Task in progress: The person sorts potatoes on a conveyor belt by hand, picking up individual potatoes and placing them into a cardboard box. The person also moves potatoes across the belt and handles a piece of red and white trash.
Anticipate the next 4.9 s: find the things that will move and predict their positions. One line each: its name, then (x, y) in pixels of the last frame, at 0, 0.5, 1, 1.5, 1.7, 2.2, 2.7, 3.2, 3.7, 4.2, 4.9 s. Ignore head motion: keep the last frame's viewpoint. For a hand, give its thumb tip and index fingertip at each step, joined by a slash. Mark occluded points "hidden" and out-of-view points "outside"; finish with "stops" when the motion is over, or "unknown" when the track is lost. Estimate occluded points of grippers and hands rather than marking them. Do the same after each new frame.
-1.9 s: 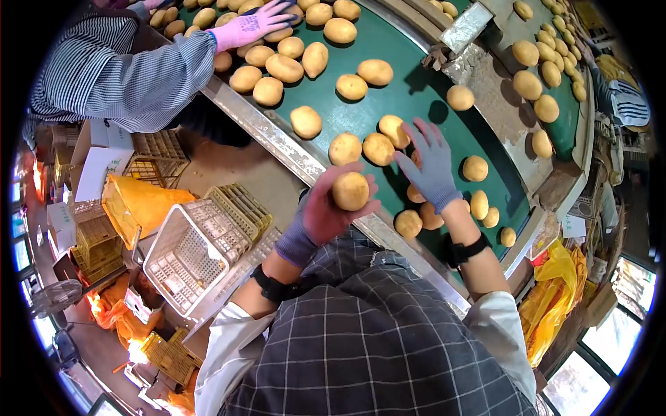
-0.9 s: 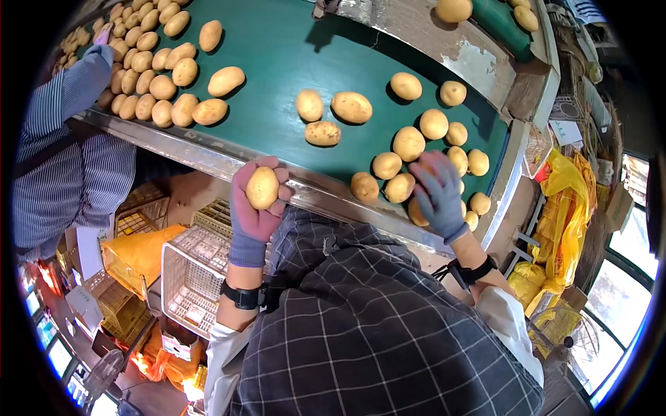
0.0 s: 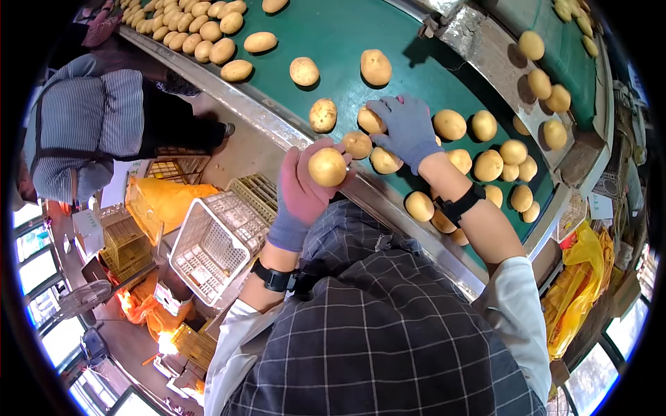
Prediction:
round yellow potato: (396, 110) (389, 145) (417, 186) (413, 191) hidden hidden hidden hidden hidden hidden hidden
oval yellow potato: hidden hidden hidden hidden hidden (372, 93) (336, 156) (241, 283) hidden hidden hidden
oval yellow potato: hidden hidden hidden hidden hidden hidden hidden hidden hidden (332, 135) (317, 136)
left hand: (290, 149)/(329, 138) (296, 153)/(330, 134) (345, 161)/(331, 134) (407, 156)/(408, 118) (418, 197)/(428, 173) (279, 143)/(284, 129) (280, 140)/(344, 135) (225, 280)/(238, 269) (194, 291)/(195, 282) (320, 145)/(310, 117) (291, 142)/(328, 104)
right hand: (376, 133)/(369, 103) (410, 160)/(379, 124) (411, 166)/(406, 176) (399, 94)/(401, 73) (316, 31)/(309, 11) (366, 84)/(364, 87) (348, 135)/(319, 129) (380, 148)/(368, 125) (394, 161)/(400, 123) (452, 221)/(476, 187) (430, 159)/(437, 132)

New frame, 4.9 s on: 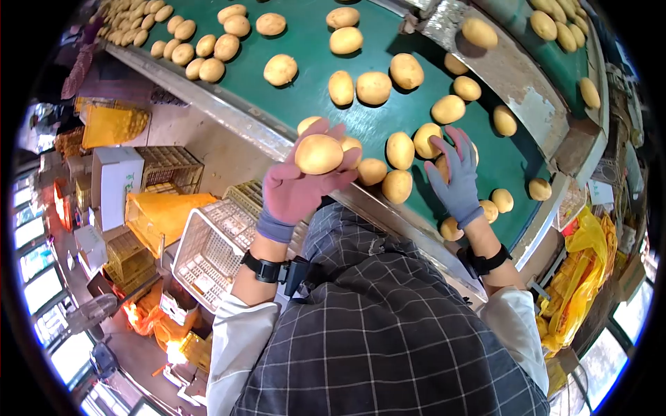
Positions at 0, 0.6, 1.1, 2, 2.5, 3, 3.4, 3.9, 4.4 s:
oval yellow potato: (318, 154) (301, 153) (303, 171) (322, 160) (348, 129) stops
round yellow potato: hidden (429, 187) (452, 220) (471, 171) (453, 169) (308, 175) (233, 219) hidden hidden
large oval potato: hidden hidden hidden (431, 144) (431, 144) (332, 96) (330, 114) (304, 156) (280, 191)
left hand: (295, 163)/(327, 120) (290, 158)/(335, 158) (302, 183)/(299, 146) (301, 142)/(323, 134) (326, 146)/(337, 132) (286, 152)/(317, 144) (214, 211)/(231, 198) (241, 339)/(248, 338) (198, 280)/(188, 273)
right hand: (428, 166)/(435, 140) (423, 206)/(421, 183) (446, 223)/(458, 191) (495, 168)/(471, 145) (482, 158)/(454, 138) (330, 107)/(324, 71) (327, 151)/(322, 82) (306, 199)/(281, 125) (273, 224)/(236, 174)

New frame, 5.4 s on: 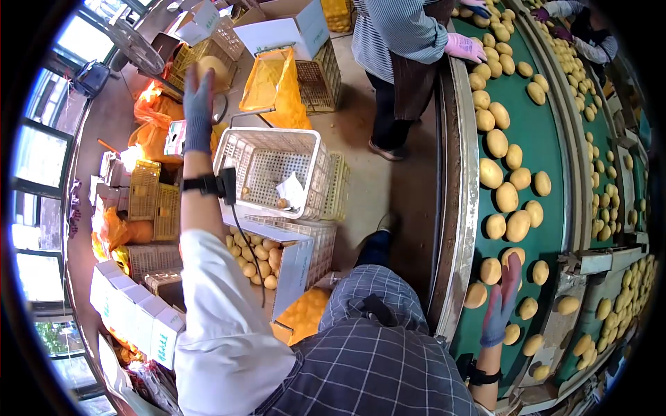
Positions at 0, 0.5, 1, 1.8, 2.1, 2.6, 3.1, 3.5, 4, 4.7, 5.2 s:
large knobbly potato: hidden hidden (583, 337) (583, 337) (583, 337) (583, 337) (525, 225) (509, 231) (497, 277) (473, 271) (469, 289)
left hand: (206, 71)/(198, 66) (422, 188)/(426, 173) (498, 173)/(499, 148) (484, 312)/(501, 303) (485, 298)/(505, 290) (476, 283)/(492, 267) (481, 287)/(505, 273) (479, 298)/(495, 289) (509, 267)/(509, 269) (487, 288)/(502, 264) (471, 331)/(492, 331)
right hand: (493, 286)/(515, 257) (485, 303)/(503, 295) (470, 359)/(490, 358) (477, 367)/(486, 360) (492, 365)/(501, 360) (513, 272)/(520, 262) (529, 236)/(542, 226) (512, 248)/(528, 231) (533, 289)/(514, 288) (464, 323)/(487, 309) (474, 363)/(492, 359)

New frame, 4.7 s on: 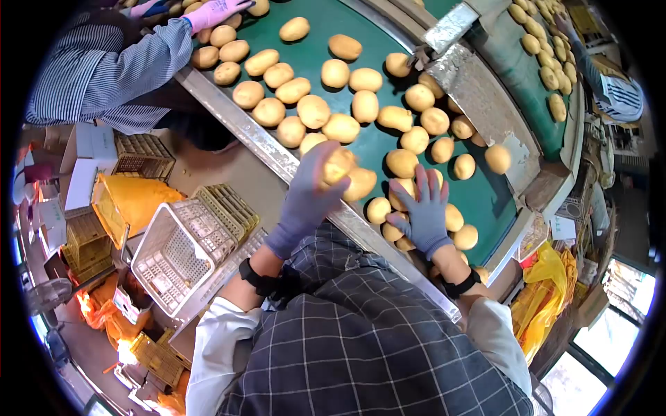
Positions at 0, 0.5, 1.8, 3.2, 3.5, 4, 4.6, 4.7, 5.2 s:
large knobbly potato: (341, 170) (368, 178) (320, 98) hidden hidden hidden hidden hidden hidden
oblong speckled potato: hidden hidden hidden hidden hidden (452, 201) (431, 215) (438, 216) (449, 234)
left hand: (347, 182)/(336, 146) (396, 221)/(417, 201) (309, 117)/(285, 91) (380, 188)/(376, 148) (392, 228)/(397, 171) (391, 223)/(403, 182) (392, 234)/(404, 195) (398, 235)/(408, 199) (427, 250)/(431, 216)
right hand: (388, 216)/(395, 183) (446, 233)/(460, 215) (437, 216)/(447, 194) (441, 249)/(454, 226) (462, 246)/(480, 227) (431, 228)/(440, 204) (431, 236)/(439, 204) (437, 238)/(448, 206) (447, 257)/(459, 222)

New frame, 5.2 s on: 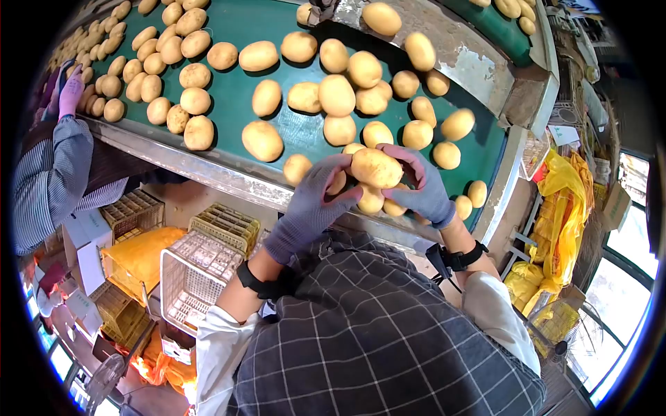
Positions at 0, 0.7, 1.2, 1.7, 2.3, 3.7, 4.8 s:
oblong speckled potato: (376, 167) (311, 161) hidden hidden hidden hidden hidden
round yellow potato: hidden hidden hidden hidden hidden (283, 114) (205, 237)
oblong yellow potato: hidden hidden hidden hidden (329, 181) (248, 144) hidden
left hand: (355, 195)/(348, 156) (321, 159)/(306, 138) (253, 108)/(232, 86) (329, 170)/(318, 124) (330, 196)/(332, 170) (250, 192)/(252, 174) (190, 240)/(202, 221)
right hand: (383, 195)/(383, 150) (363, 150)/(361, 111) (331, 150)/(319, 110) (388, 216)/(387, 184) (458, 137)/(467, 120) (277, 131)/(281, 94) (408, 162)/(408, 147)

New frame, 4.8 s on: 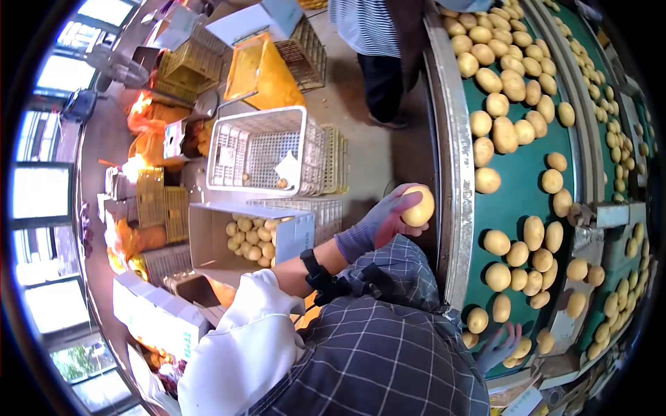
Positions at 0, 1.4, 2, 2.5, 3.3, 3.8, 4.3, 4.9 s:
round yellow potato: (417, 205) (162, 140) hidden hidden hidden hidden hidden hidden
left hand: (418, 194)/(424, 192) (157, 144)/(136, 143) (396, 137)/(396, 112) (492, 223)/(514, 192) (483, 244)/(510, 215) (478, 297)/(504, 295) (489, 256)/(514, 236) (472, 296)/(497, 286)
right hand: (502, 331)/(510, 324) (509, 300)/(531, 290) (496, 277)/(517, 263) (501, 321)/(517, 314) (474, 329)/(500, 322) (493, 341)/(516, 338) (487, 344)/(498, 345) (508, 322)/(527, 318)

